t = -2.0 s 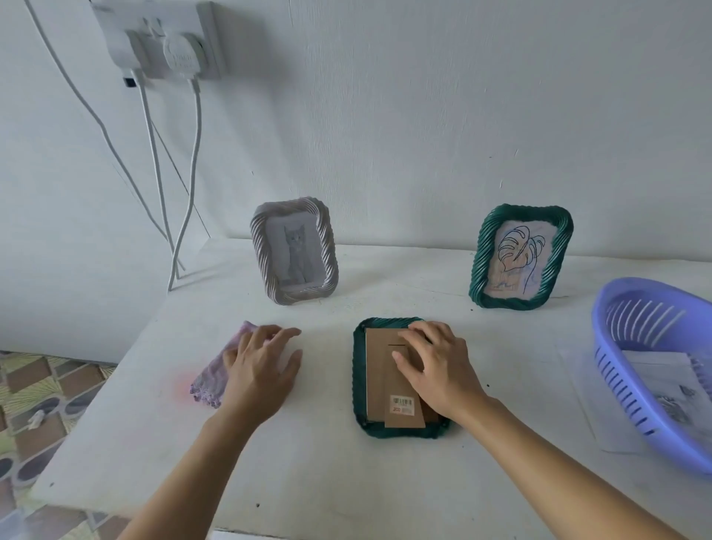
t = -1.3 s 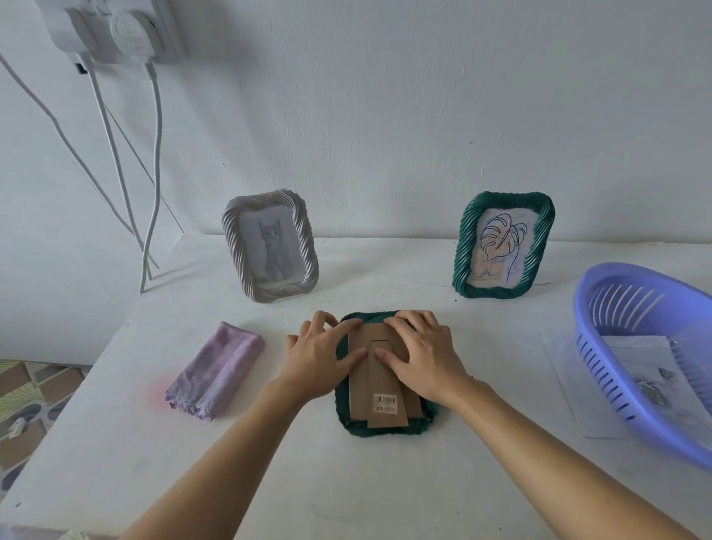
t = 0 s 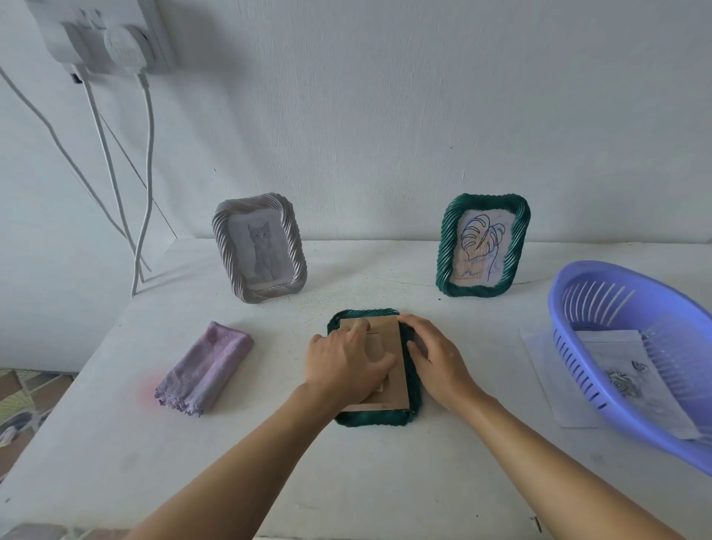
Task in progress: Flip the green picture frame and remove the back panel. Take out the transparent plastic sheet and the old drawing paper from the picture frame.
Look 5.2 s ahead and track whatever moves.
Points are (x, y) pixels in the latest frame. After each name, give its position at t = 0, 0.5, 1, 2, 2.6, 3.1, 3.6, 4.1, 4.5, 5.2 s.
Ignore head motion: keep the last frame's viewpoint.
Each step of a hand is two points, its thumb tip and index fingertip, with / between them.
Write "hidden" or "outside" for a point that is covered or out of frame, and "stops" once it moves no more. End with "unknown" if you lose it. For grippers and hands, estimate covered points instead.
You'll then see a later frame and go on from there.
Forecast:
green picture frame: (374, 367) (373, 367) (373, 367) (386, 367) stops
brown cardboard back panel: (374, 363) (323, 313) (272, 374) (303, 373) stops
old drawing paper with plain white back: hidden (380, 365) (380, 365) (380, 365) (380, 365) (389, 362) (390, 359) (397, 355) (489, 318) (586, 359)
purple plastic basket: (641, 362) (641, 362) (641, 362) (641, 362) (641, 362) (641, 362) (641, 362) (641, 362) (641, 362) (696, 357)
left hand: (389, 346)/(368, 334) (326, 304)/(322, 264) (290, 360)/(286, 334) (325, 347)/(331, 345) (350, 343)/(347, 330) (356, 341)/(347, 317) (360, 350)/(360, 318) (366, 346)/(372, 323) (432, 301)/(444, 276) (522, 346)/(527, 320)
right hand: (412, 343)/(399, 317) (414, 341)/(396, 320) (411, 345)/(393, 327) (419, 343)/(403, 327) (380, 345)/(391, 316) (379, 346)/(392, 320) (384, 343)/(395, 315) (480, 305)/(476, 282) (544, 345)/(544, 312) (627, 311)/(621, 279)

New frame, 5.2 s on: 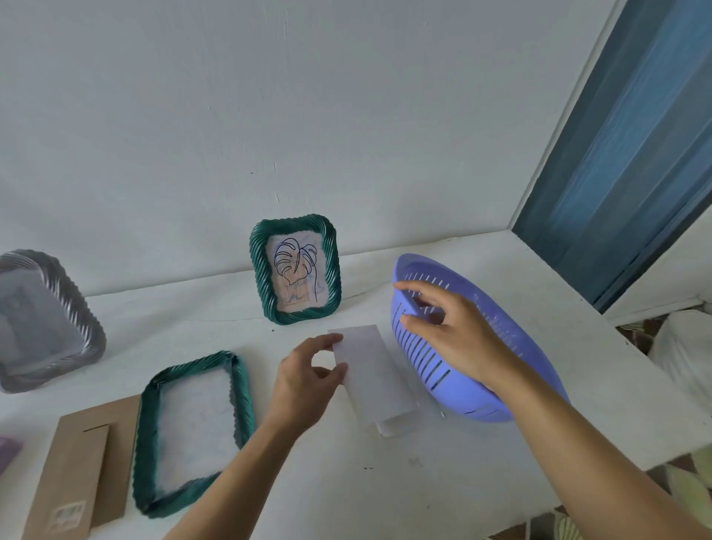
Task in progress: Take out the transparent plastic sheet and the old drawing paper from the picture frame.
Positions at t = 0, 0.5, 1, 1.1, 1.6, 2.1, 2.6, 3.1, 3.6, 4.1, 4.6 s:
old drawing paper with plain white back: (373, 373) (393, 386) (382, 419) (382, 420) (384, 405) stops
rose drawing paper: (447, 370) (447, 370) (447, 370) (447, 370) (447, 370) (441, 380) (442, 377) (442, 377) (438, 362) (385, 322) (252, 364)
purple plastic basket: (478, 340) (474, 342) (456, 359) stops
left hand: (340, 366)/(341, 338) (369, 387)/(366, 354) (367, 379)/(364, 358) (366, 379)/(361, 359) (381, 335)/(368, 302) (384, 344)/(365, 305) (384, 342)/(367, 304) (385, 342)/(370, 305) (388, 340)/(370, 309) (336, 319)/(321, 305) (267, 389)/(253, 341)
right hand: (405, 316)/(395, 286) (396, 327)/(385, 295) (362, 373)/(351, 340) (365, 371)/(355, 337) (420, 321)/(414, 311) (420, 363)/(411, 325) (424, 358)/(418, 324) (427, 361)/(420, 332) (422, 317)/(423, 311) (381, 265)/(388, 266) (257, 314)/(258, 320)

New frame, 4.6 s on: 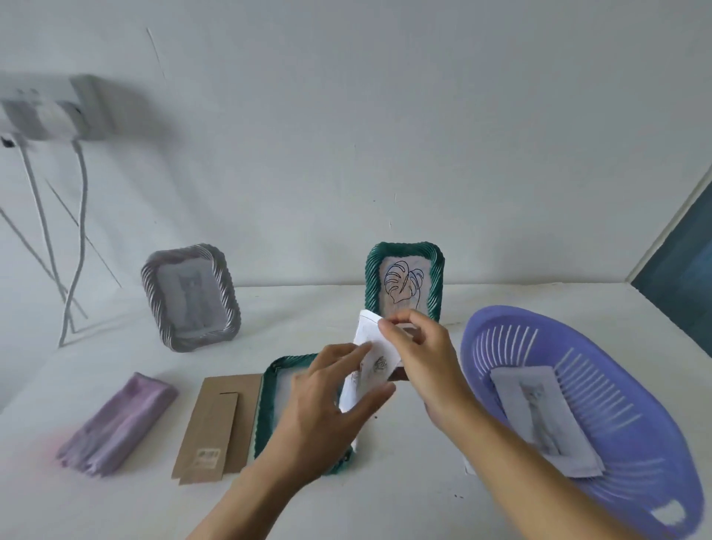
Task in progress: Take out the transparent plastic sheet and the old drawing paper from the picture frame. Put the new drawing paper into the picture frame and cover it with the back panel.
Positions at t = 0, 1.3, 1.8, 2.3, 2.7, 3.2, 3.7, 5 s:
rose drawing paper: (372, 365) (287, 404) (292, 406) (292, 410) stops
left hand: (394, 388)/(379, 345) (287, 409)/(290, 374) (290, 410)/(292, 380) (285, 417)/(289, 390) (284, 419)/(283, 387) (284, 412)/(283, 379) (281, 412)/(288, 377) (238, 395)/(241, 369)
right hand: (383, 323)/(383, 328) (326, 390)/(322, 373) (325, 400)/(326, 375) (319, 413)/(322, 382) (317, 413)/(322, 381) (318, 408)/(323, 377) (323, 429)/(324, 375) (321, 402)/(328, 373)

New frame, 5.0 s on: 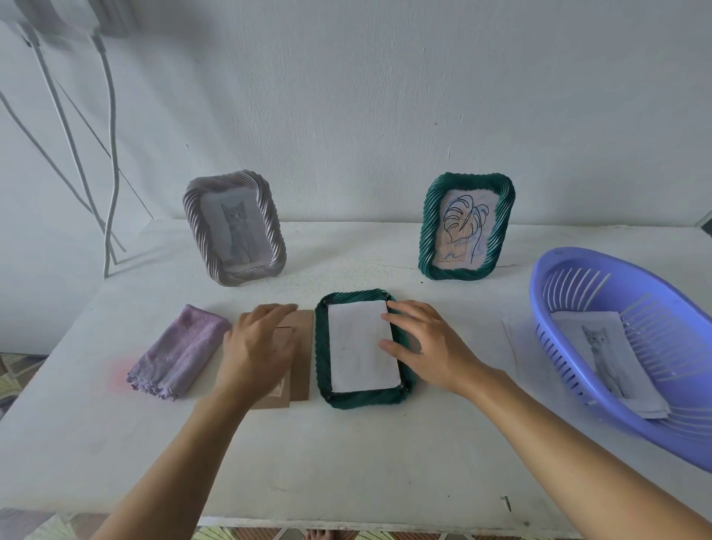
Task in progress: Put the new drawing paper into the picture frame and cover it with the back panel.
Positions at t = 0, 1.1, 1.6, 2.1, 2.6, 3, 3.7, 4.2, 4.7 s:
brown cardboard back panel: (279, 356) (267, 345) (282, 343) (274, 344) (274, 351) (265, 337) (322, 335) (337, 342) (357, 344)
rose drawing paper: (363, 346) (359, 347) (359, 348) (358, 346) (359, 345) (359, 347) (366, 344) (394, 353) (394, 353)
left hand: (297, 330)/(297, 304) (263, 343)/(279, 316) (279, 345)/(295, 315) (288, 344)/(301, 325) (297, 348)/(293, 326) (282, 339)/(289, 308) (338, 337)/(349, 313) (363, 347)/(360, 335) (369, 336)/(363, 350)

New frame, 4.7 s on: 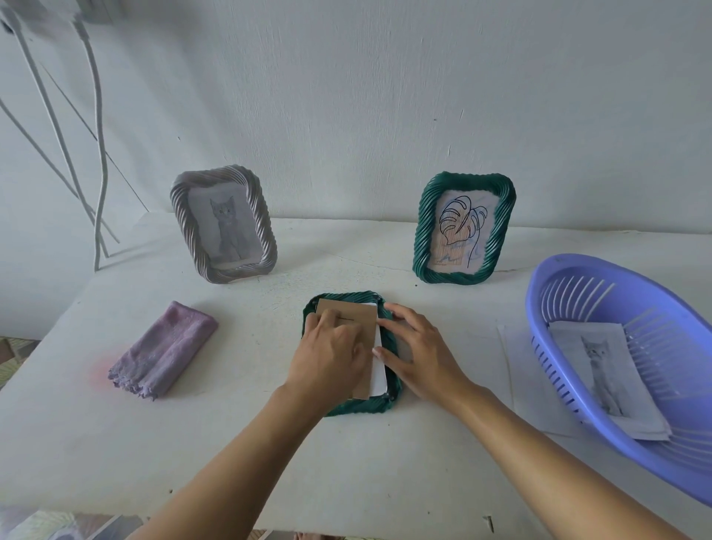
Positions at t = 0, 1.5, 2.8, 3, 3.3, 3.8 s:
left hand: (356, 341)/(349, 356) (343, 402)/(323, 364) (351, 358)/(348, 334) (358, 362)/(353, 337) (358, 378)/(352, 347) (336, 358)/(334, 333)

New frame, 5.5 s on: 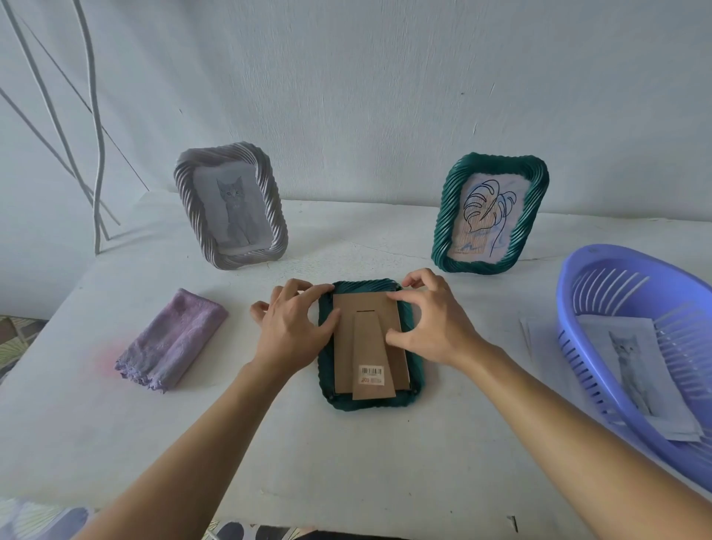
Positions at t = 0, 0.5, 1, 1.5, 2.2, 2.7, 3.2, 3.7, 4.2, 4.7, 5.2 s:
left hand: (337, 304)/(331, 282) (336, 303)/(332, 283) (337, 305)/(330, 280) (375, 399)/(370, 340) (378, 388)/(368, 347) (372, 382)/(366, 342) (372, 391)/(365, 355) (333, 354)/(351, 338) (349, 345)/(349, 316) (343, 323)/(341, 299) (347, 322)/(340, 290)
right hand: (386, 332)/(386, 294) (383, 313)/(392, 282) (403, 328)/(400, 301) (407, 362)/(402, 327) (412, 364)/(409, 358) (414, 366)/(403, 358) (409, 365)/(404, 365) (403, 368)/(403, 367) (399, 367)/(407, 367) (397, 367)/(409, 364) (385, 335)/(395, 286)

